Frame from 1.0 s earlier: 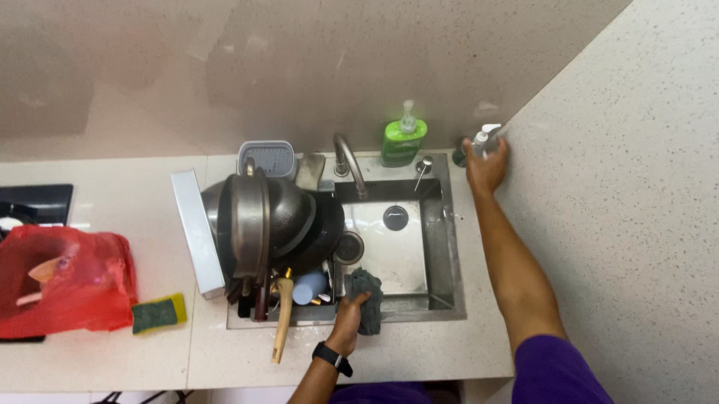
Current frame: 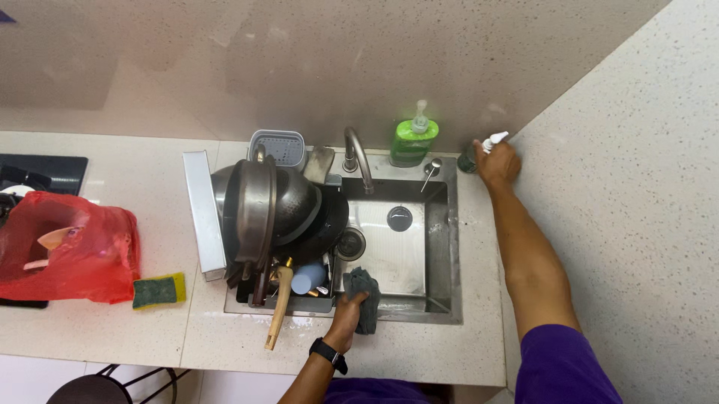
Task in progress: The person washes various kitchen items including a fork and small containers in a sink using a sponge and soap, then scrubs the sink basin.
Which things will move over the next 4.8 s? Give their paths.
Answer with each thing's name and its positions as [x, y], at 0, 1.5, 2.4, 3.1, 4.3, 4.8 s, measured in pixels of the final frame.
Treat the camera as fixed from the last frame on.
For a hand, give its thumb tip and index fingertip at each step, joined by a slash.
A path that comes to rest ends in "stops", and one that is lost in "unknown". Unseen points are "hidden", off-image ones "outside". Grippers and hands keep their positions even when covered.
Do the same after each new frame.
small spray bottle with white nozzle: [481, 151] [68, 207] hidden hidden hidden hidden
green dish soap pump bottle: [413, 140] [413, 140] [413, 140] [413, 140] [399, 218] [419, 298]
dark grey cloth: [362, 299] hidden [340, 302] [367, 255] [370, 255] [376, 278]
left hand: [366, 293]/[366, 293] [334, 270]/[341, 266] [330, 268]/[346, 255] [361, 244]/[376, 242] [347, 235]/[372, 239] [379, 266]/[377, 267]
right hand: [474, 143]/[487, 153] [46, 206]/[65, 195] [210, 281]/[210, 272] [364, 239]/[375, 230] [398, 227]/[413, 203] [414, 312]/[432, 290]

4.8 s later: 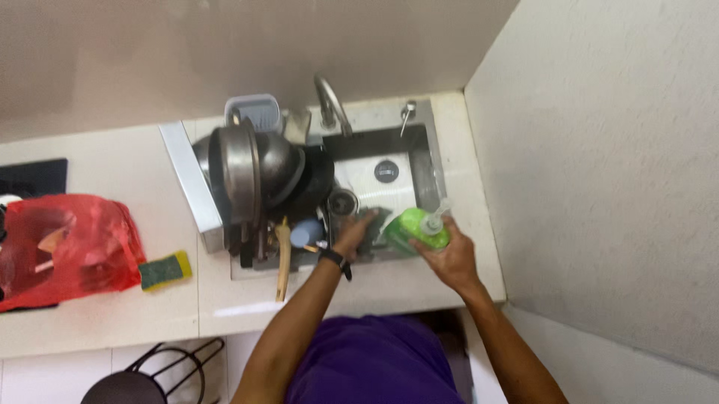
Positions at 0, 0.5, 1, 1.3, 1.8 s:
green dish soap pump bottle: [415, 230] [293, 263] [218, 278] [221, 289] [222, 288]
dark grey cloth: [373, 228] [389, 248] [364, 256] [361, 253] [373, 244]
left hand: [374, 215]/[373, 218] [378, 233]/[386, 230] [356, 235]/[371, 236] [352, 231]/[367, 234] [367, 233]/[376, 231]
right hand: [412, 242]/[425, 220] [286, 284]/[287, 250] [226, 295]/[222, 267] [233, 303]/[221, 260] [382, 247]/[393, 229]

